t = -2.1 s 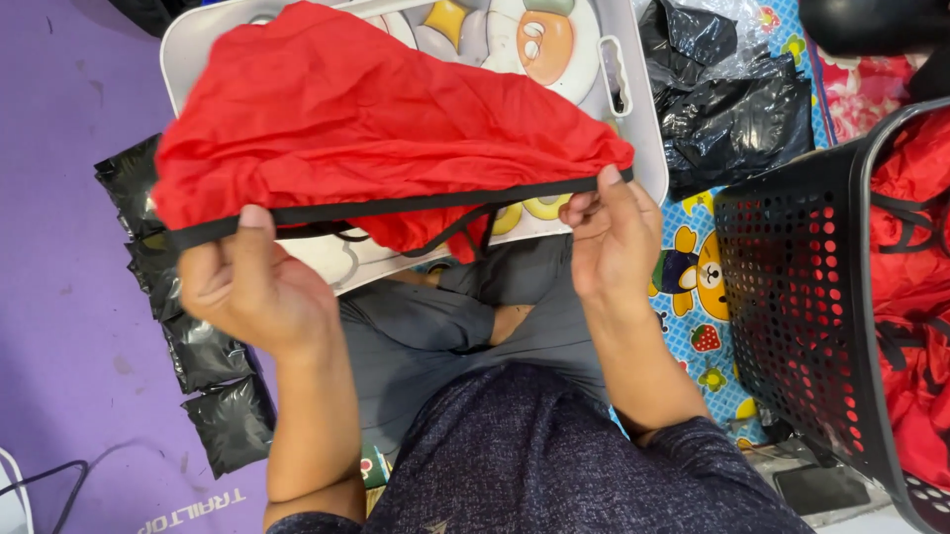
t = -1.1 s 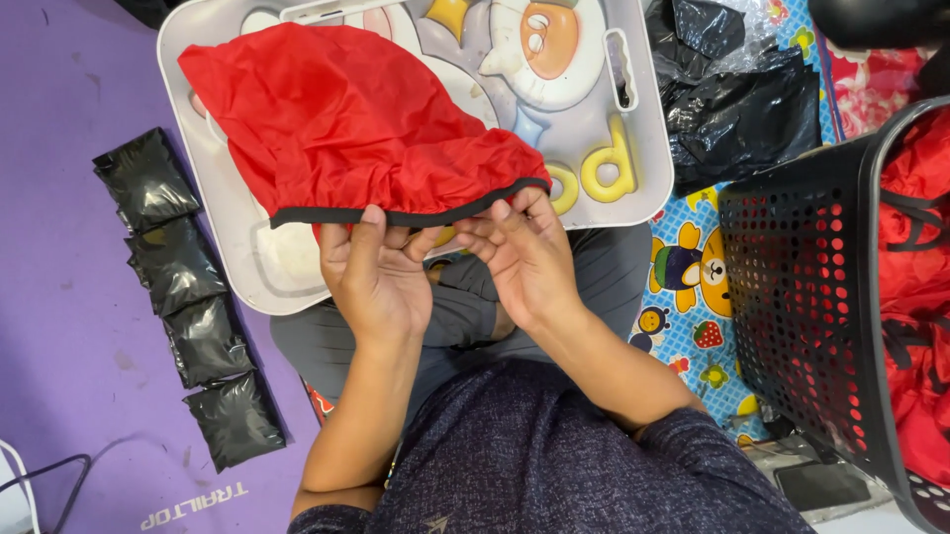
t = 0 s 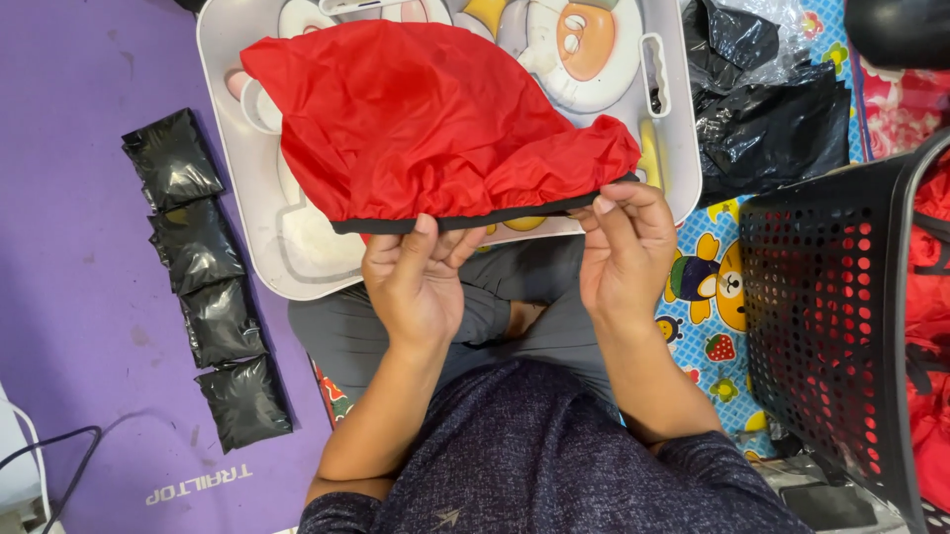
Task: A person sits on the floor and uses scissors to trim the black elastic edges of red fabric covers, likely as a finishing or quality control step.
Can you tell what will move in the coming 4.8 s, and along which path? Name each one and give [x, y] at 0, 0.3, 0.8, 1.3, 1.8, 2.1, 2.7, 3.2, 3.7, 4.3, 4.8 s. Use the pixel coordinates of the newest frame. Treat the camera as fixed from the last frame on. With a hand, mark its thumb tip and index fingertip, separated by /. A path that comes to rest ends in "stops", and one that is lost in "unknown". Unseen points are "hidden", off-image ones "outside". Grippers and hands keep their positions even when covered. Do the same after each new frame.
red fabric cover with black elastic edge: [427, 131] [428, 132] [444, 118] [473, 117] [472, 127] [490, 158] [505, 159] [503, 159] [493, 149] [503, 156] [519, 172]
left hand: [420, 221]/[414, 197] [457, 233]/[452, 208] [387, 214]/[387, 199] [461, 230]/[437, 203] [453, 217]/[449, 208] [437, 206]/[452, 209] [408, 205]/[420, 180] [443, 233]/[453, 215] [459, 227]/[467, 218] [469, 220]/[475, 221] [464, 201]/[472, 210]
right hand: [601, 201]/[609, 190] [523, 232]/[534, 217] [598, 188]/[582, 195] [543, 205]/[540, 211] [556, 202]/[550, 189] [592, 184]/[576, 193] [643, 166]/[625, 177] [595, 163]/[583, 165] [480, 210]/[476, 205] [514, 197]/[505, 197] [629, 232]/[621, 217]

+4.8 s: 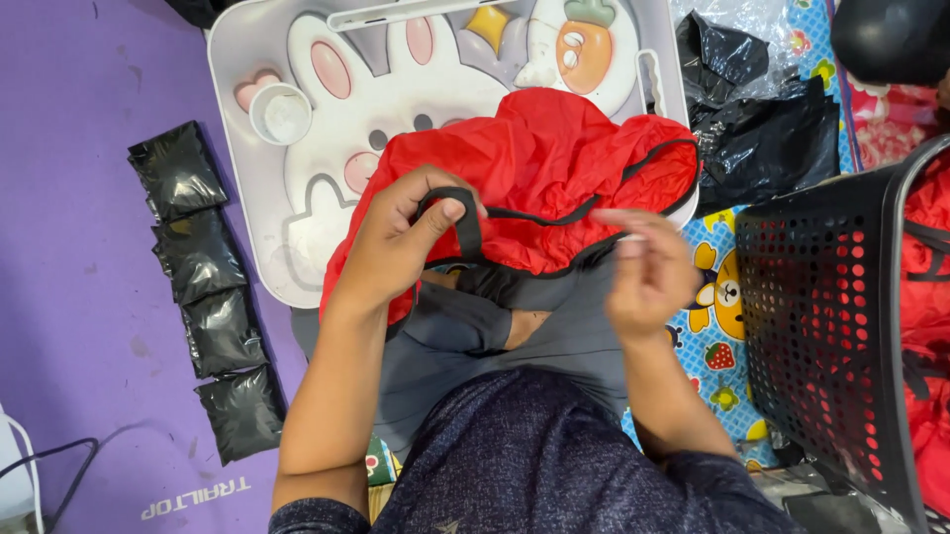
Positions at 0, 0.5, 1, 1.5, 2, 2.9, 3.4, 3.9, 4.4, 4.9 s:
red fabric cover with black elastic edge: [520, 178] [520, 184] [522, 184] [529, 185] [517, 189] [507, 190] [500, 188] stops
pink-handled scissors: hidden hidden hidden [716, 292] [573, 264] [564, 259] [585, 256] [570, 255] [581, 253] [559, 266]
left hand: [466, 206]/[473, 215] [457, 195]/[471, 202] [472, 205]/[484, 211] [479, 207]/[498, 215] [486, 216]/[503, 223] [476, 222]/[494, 229] [470, 222]/[488, 224] [465, 223]/[482, 226] stops
right hand: [628, 237]/[619, 223] [654, 341]/[659, 316] [643, 318]/[642, 318] [676, 318]/[699, 311] [557, 329]/[583, 287] [575, 288]/[582, 279] [595, 297]/[607, 280] [592, 288]/[594, 273] [575, 301]/[593, 284] [568, 313]/[578, 291]

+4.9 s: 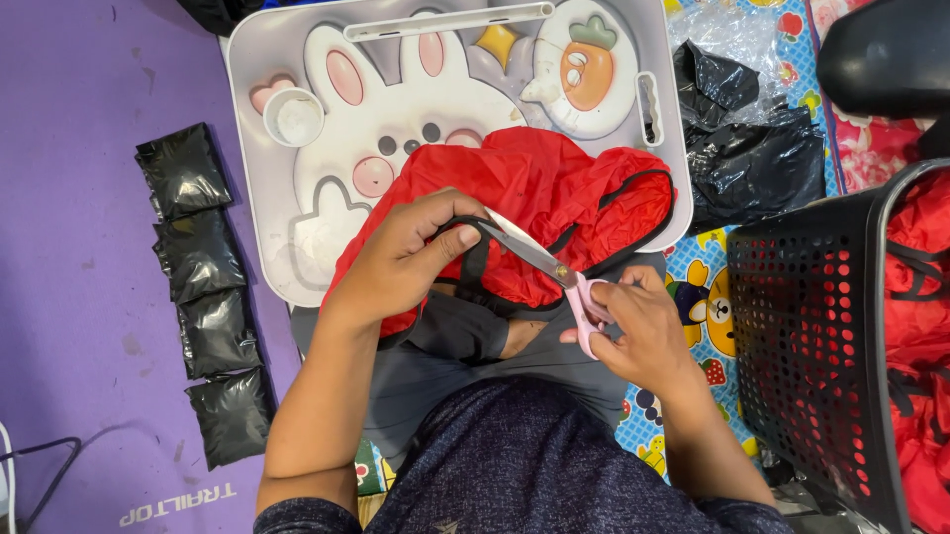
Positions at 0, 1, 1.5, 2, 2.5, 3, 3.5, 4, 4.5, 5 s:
red fabric cover with black elastic edge: [512, 197] [510, 196] [482, 168] [479, 157] [479, 154] [468, 156] stops
pink-handled scissors: [566, 276] [584, 262] [573, 278] [590, 275] [590, 285] [586, 282] [579, 290] [579, 282] [574, 292] [576, 280]
left hand: [475, 232]/[495, 238] [470, 221]/[490, 227] [474, 212]/[483, 207] [471, 201]/[480, 209] [476, 200]/[476, 217] [464, 204]/[455, 235] [459, 200]/[450, 253] [462, 209]/[447, 254] [461, 218]/[453, 253] [465, 214]/[452, 247]
right hand: [572, 322]/[584, 300] [572, 325]/[592, 304] [568, 331]/[588, 313] [597, 327]/[610, 309] [606, 329]/[613, 310] [610, 324]/[613, 310] [611, 332]/[610, 314] [607, 326]/[611, 312] [606, 337]/[605, 318] [609, 324]/[611, 307]

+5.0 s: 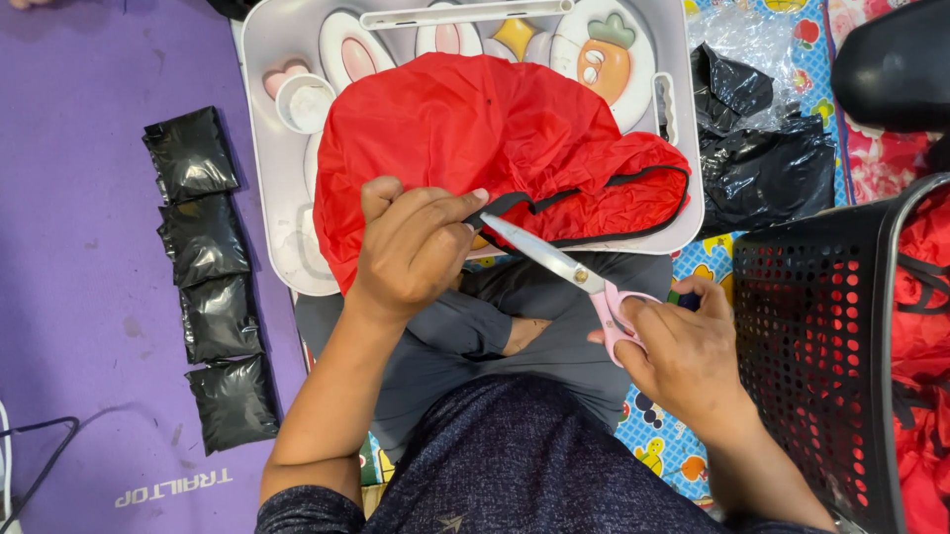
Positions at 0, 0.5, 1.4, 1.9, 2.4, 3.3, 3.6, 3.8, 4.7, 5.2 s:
red fabric cover with black elastic edge: [484, 151] [483, 155] [491, 152] [496, 150] [503, 156] [523, 176] [523, 176] [523, 176] [529, 171] [532, 169]
pink-handled scissors: [586, 277] [583, 284] [613, 267] [590, 280] [585, 279] [579, 273] [578, 275] [581, 267] [570, 275] [564, 278]
left hand: [483, 205]/[467, 239] [477, 209]/[465, 241] [471, 198]/[463, 226] [470, 178]/[455, 214] [455, 181]/[470, 182] [468, 209]/[475, 182] [465, 208]/[473, 183] [465, 204]/[478, 182] [462, 198]/[477, 186] [468, 204]/[482, 190]
right hand: [618, 323]/[621, 307] [618, 334]/[616, 312] [617, 333]/[629, 312] [599, 336]/[609, 319] [586, 335]/[603, 318] [598, 325]/[597, 301] [595, 319]/[599, 299] [595, 309]/[601, 291] [583, 327]/[589, 305] [570, 331]/[582, 308]

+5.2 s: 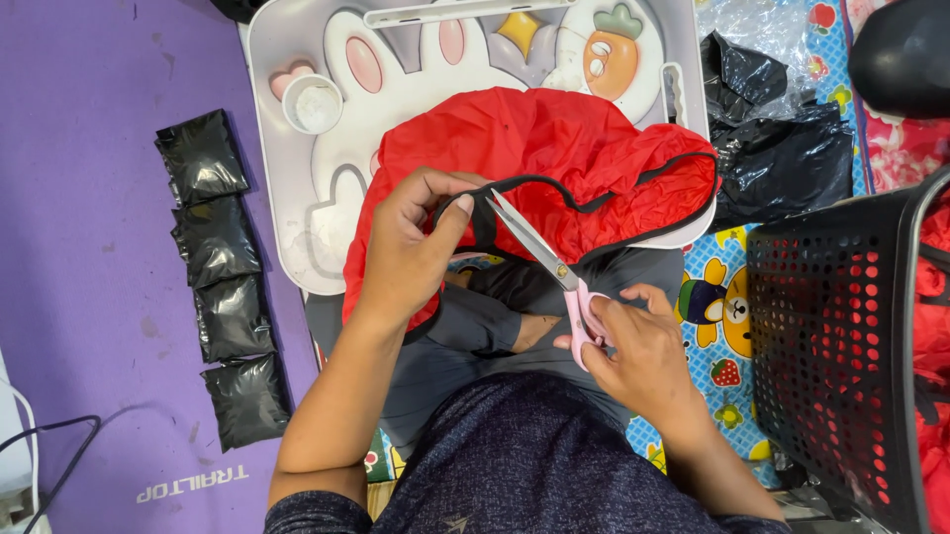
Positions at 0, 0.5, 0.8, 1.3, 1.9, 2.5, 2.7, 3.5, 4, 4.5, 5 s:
red fabric cover with black elastic edge: [531, 169] [538, 172] [536, 172] [537, 173] [516, 162] [481, 146] [476, 144] [460, 148] [461, 150] [465, 151] [473, 156]
pink-handled scissors: [567, 277] [584, 270] [575, 271] [580, 265] [575, 277] [596, 270] [597, 281] [571, 285] [584, 278] [580, 273] [582, 264]
left hand: [468, 205]/[481, 191] [468, 207]/[482, 193] [466, 206]/[477, 191] [466, 203]/[477, 189] [479, 212]/[476, 202] [458, 192]/[465, 221] [457, 193]/[455, 240] [442, 202]/[442, 252] [431, 197]/[439, 251] [444, 194]/[440, 251] [447, 217]/[433, 246]
right hand: [574, 332]/[586, 308] [575, 324]/[594, 306] [584, 314]/[592, 299] [589, 310]/[597, 300] [592, 330]/[597, 308] [612, 322]/[615, 309] [614, 331]/[619, 314] [597, 330]/[599, 311] [603, 327]/[606, 308] [606, 313]/[609, 284] [618, 315]/[622, 277]

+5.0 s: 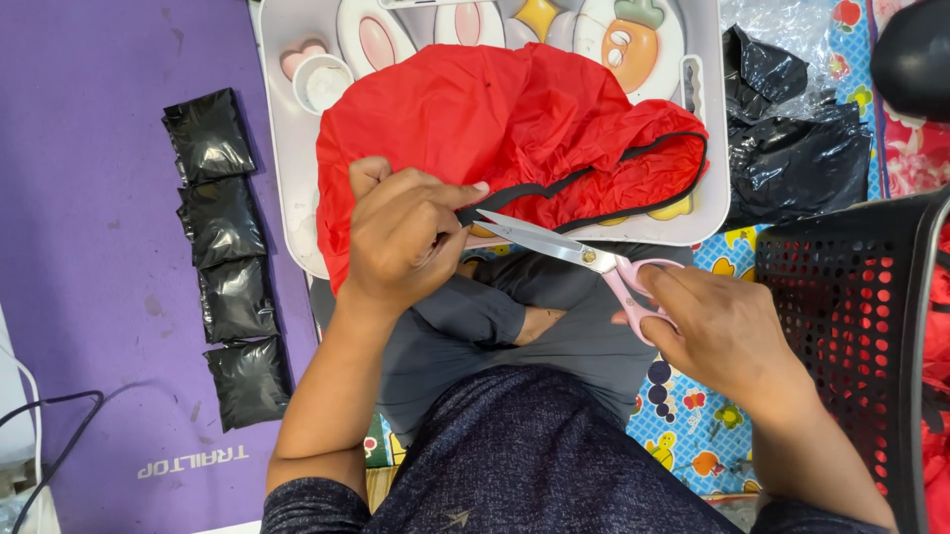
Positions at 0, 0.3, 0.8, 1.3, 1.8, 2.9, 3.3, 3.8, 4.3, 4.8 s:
red fabric cover with black elastic edge: [493, 141] [493, 140] [501, 144] [502, 147] [504, 153] [517, 173] [521, 174] [527, 172] stops
pink-handled scissors: [597, 258] [597, 256] [605, 259] [605, 259] [622, 238] [604, 240] [604, 242] [635, 227] [613, 240] [610, 238]
left hand: [463, 204]/[448, 232] [460, 202]/[448, 233] [463, 212]/[451, 224] [481, 223]/[448, 230] [472, 213]/[463, 198] [457, 218]/[474, 204] [458, 222]/[476, 211] [458, 224]/[479, 212] [466, 224]/[485, 213] [467, 224]/[486, 211]
right hand: [630, 312]/[637, 274] [631, 309]/[641, 275] [639, 310]/[650, 278] [641, 311]/[648, 273] [638, 300]/[656, 274] [635, 286]/[656, 252] [643, 289]/[654, 246] [664, 277]/[680, 245] [648, 285]/[664, 245] [648, 282]/[662, 245]

